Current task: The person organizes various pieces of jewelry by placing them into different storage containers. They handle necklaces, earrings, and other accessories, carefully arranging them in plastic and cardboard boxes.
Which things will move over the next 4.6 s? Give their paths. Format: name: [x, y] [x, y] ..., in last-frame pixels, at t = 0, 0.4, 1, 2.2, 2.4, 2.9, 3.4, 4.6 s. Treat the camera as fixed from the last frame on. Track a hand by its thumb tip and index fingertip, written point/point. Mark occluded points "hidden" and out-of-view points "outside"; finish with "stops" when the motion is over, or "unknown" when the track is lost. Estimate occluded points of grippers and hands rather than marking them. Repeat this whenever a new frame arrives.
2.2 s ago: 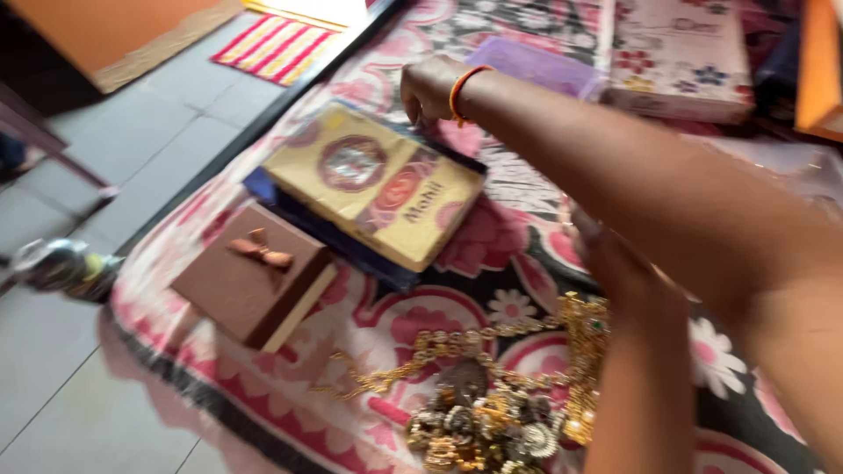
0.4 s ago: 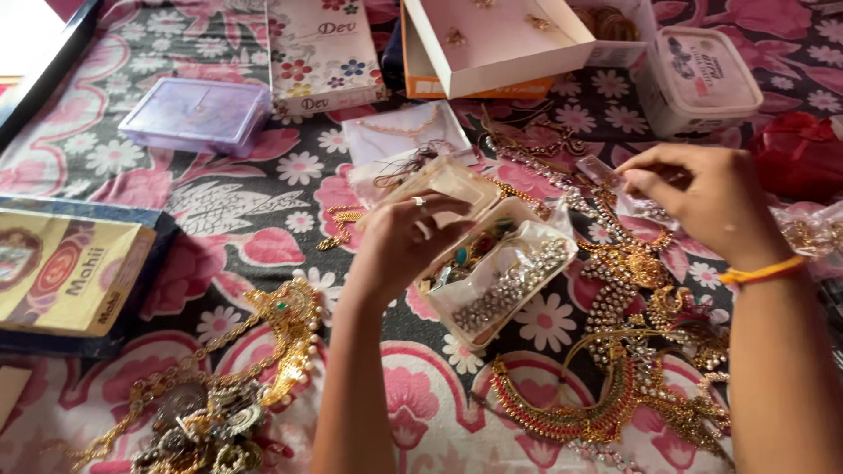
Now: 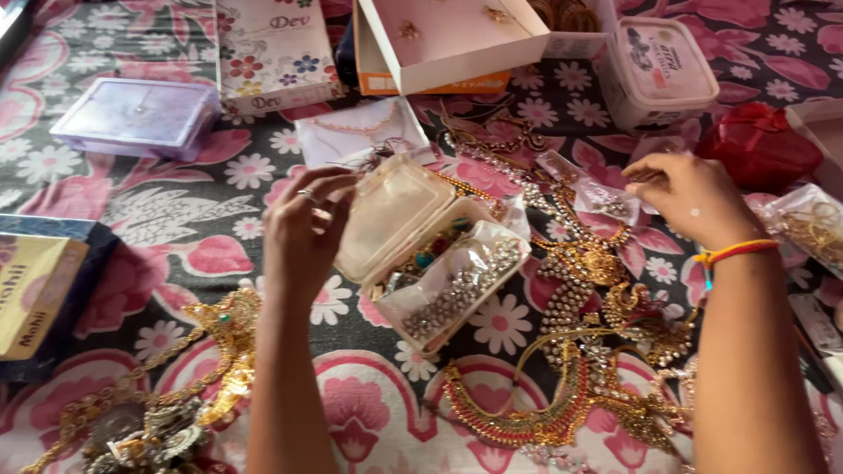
small clear packet of earrings: [606, 201] [617, 180] [445, 246] [450, 237] [450, 237] [450, 237] hidden [421, 260]
left hand: [352, 193]/[358, 176] [342, 188]/[352, 170] [431, 239]/[426, 222] [436, 245]/[430, 220] [424, 223]/[417, 206] [430, 220]/[448, 201] [437, 259]/[438, 227] [405, 261]/[402, 252]
right hand: [629, 189]/[628, 172] [613, 190]/[629, 171] [463, 227]/[457, 209] [553, 194]/[560, 188] [545, 217]/[556, 208] [527, 218]/[527, 203] [472, 253]/[448, 238] [457, 250]/[440, 236]

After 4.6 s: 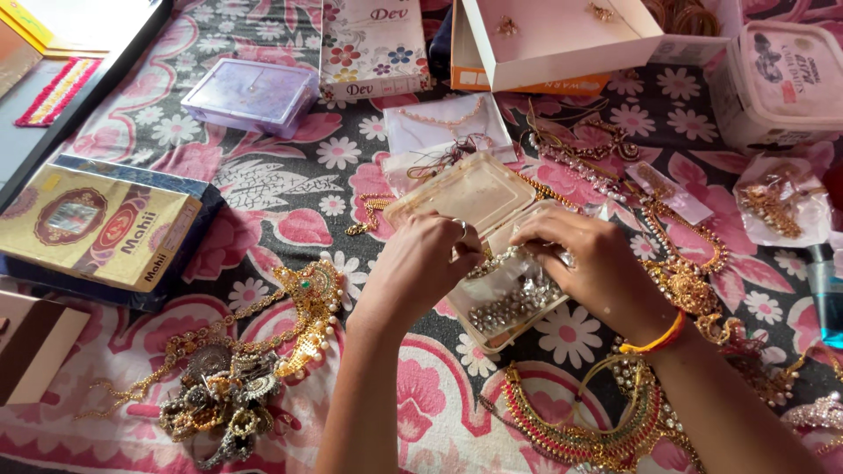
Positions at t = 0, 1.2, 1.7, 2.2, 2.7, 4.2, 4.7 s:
small clear packet of earrings: [494, 262] [527, 244] [527, 244] [527, 244] [527, 244] hidden hidden
silver necklace in clear bag: [514, 300] [514, 300] [514, 300] [514, 300] [514, 300] [536, 282] [535, 284]
left hand: [477, 261]/[474, 251] [495, 268]/[504, 247] [475, 250]/[479, 264] [495, 234]/[500, 221] [491, 283]/[462, 268] [525, 257]/[526, 233] [524, 274]/[531, 255]
right hand: [533, 256]/[517, 240] [595, 233]/[605, 215] [578, 243]/[593, 222] [573, 230]/[581, 195] [562, 248]/[563, 228] [585, 220]/[605, 223] [585, 247]/[606, 243]

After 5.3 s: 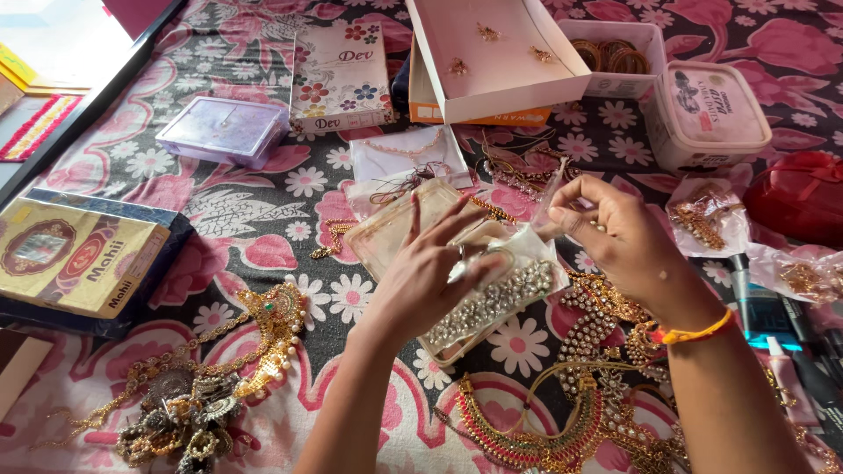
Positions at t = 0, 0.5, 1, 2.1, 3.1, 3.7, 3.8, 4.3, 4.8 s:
silver necklace in clear bag: [498, 292] [496, 288] [502, 288] [472, 305] [475, 303] [476, 298] [478, 303] stops
left hand: [503, 279]/[498, 238] [507, 288]/[499, 239] [495, 281]/[502, 267] [484, 285]/[484, 261] [472, 294]/[465, 271] [465, 293]/[464, 266] [469, 295]/[468, 270] [459, 294]/[454, 277] [451, 291]/[451, 278]
right hand: [555, 213]/[554, 217] [559, 205]/[555, 208] [656, 222]/[640, 199] [509, 287]/[498, 261] [494, 266]/[502, 241] [503, 271]/[503, 252] [511, 277]/[504, 261] [521, 271]/[513, 262] [520, 277]/[514, 271]

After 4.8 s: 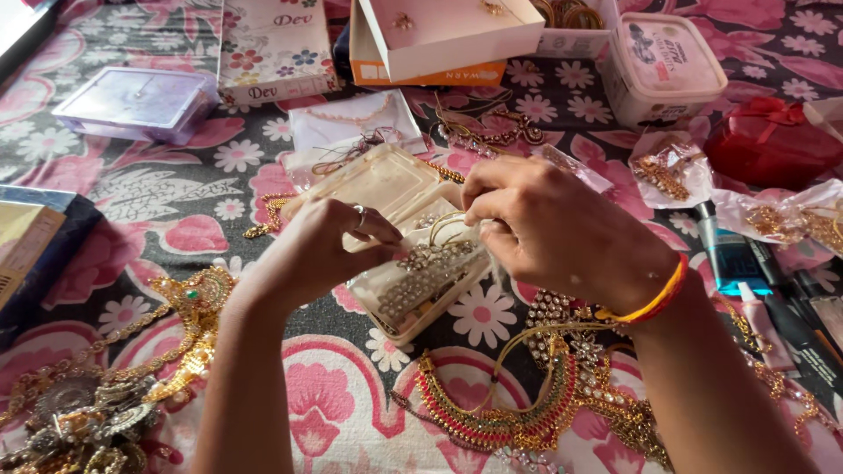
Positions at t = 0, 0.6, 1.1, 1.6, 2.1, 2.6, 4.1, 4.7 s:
silver necklace in clear bag: [428, 270] [432, 268] [444, 258] [440, 272] [444, 265] [454, 266] [440, 278] [410, 288]
left hand: [404, 258]/[405, 243] [414, 268]/[409, 252] [409, 254]/[391, 239] [400, 250]/[398, 238] [424, 261]/[418, 238] [420, 268]/[383, 236] [392, 258]/[394, 239] [324, 208]/[289, 201]
right hand: [483, 233]/[477, 227] [474, 216]/[478, 205] [490, 177]/[478, 172] [490, 249]/[477, 225] [504, 234]/[484, 212] [481, 213]/[481, 192] [481, 233]/[480, 221] [415, 279]/[406, 244]

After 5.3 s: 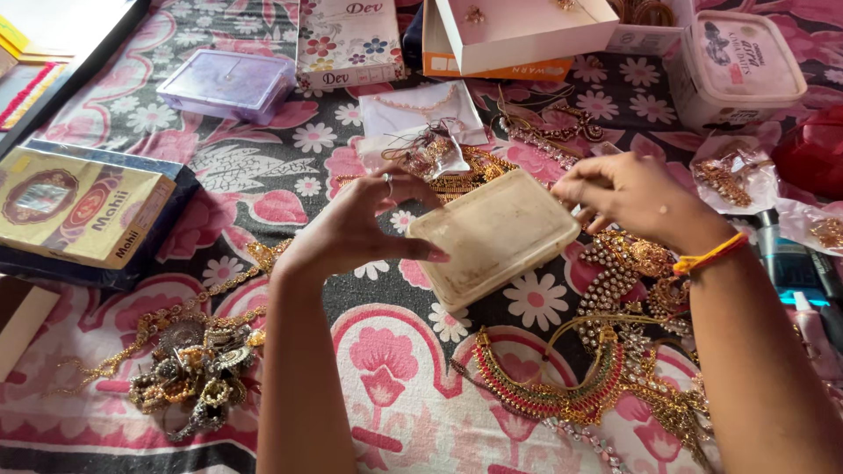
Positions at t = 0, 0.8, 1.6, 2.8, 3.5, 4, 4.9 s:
beige hinged plastic box: [493, 237] [498, 238] [524, 216] [159, 129] stops
purple plastic box: [227, 84] [227, 84] [227, 84] [227, 84] [180, 75] [199, 92] [199, 92]
left hand: [441, 263]/[442, 199] [482, 306]/[470, 179] [438, 223]/[383, 104] [150, 172]/[127, 157] [170, 167]/[145, 149] [303, 164]/[287, 136] [421, 256]/[418, 235]
right hand: [559, 187]/[558, 190] [547, 213]/[545, 221] [586, 199]/[572, 196] [232, 116]/[250, 147] [240, 111]/[262, 110] [667, 302]/[669, 258] outside

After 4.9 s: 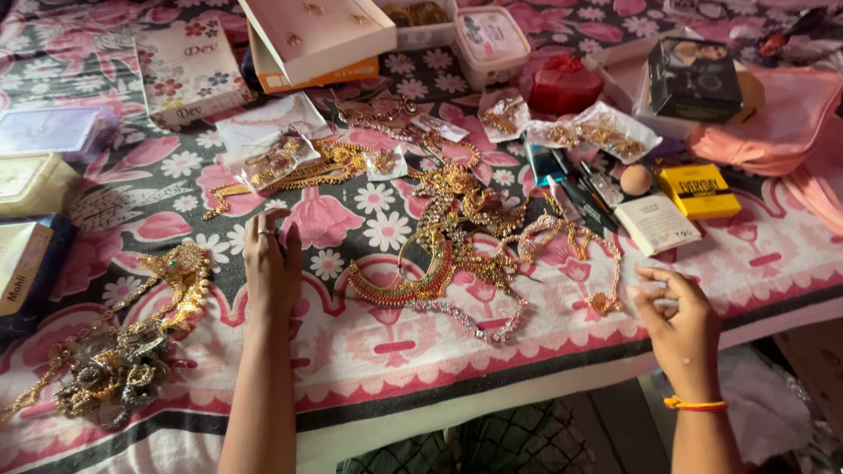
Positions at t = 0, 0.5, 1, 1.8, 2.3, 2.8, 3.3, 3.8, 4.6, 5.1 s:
black box with woman's portrait: [693, 79] [693, 79] [693, 79] [693, 82] [621, 103] [532, 129] [376, 231] [390, 224] [383, 234] [390, 271]
left hand: [291, 229]/[284, 213] [291, 222]/[286, 211] [286, 221]/[283, 210] [286, 224]/[284, 214] [296, 210]/[291, 201] [305, 211]/[301, 202] [303, 213]/[297, 206] [325, 224]/[320, 200] [358, 276]/[323, 208] [347, 257]/[348, 237]
right hand: [632, 289]/[640, 270] [576, 284]/[586, 273] [575, 245]/[555, 238] [718, 96]/[683, 127] unknown

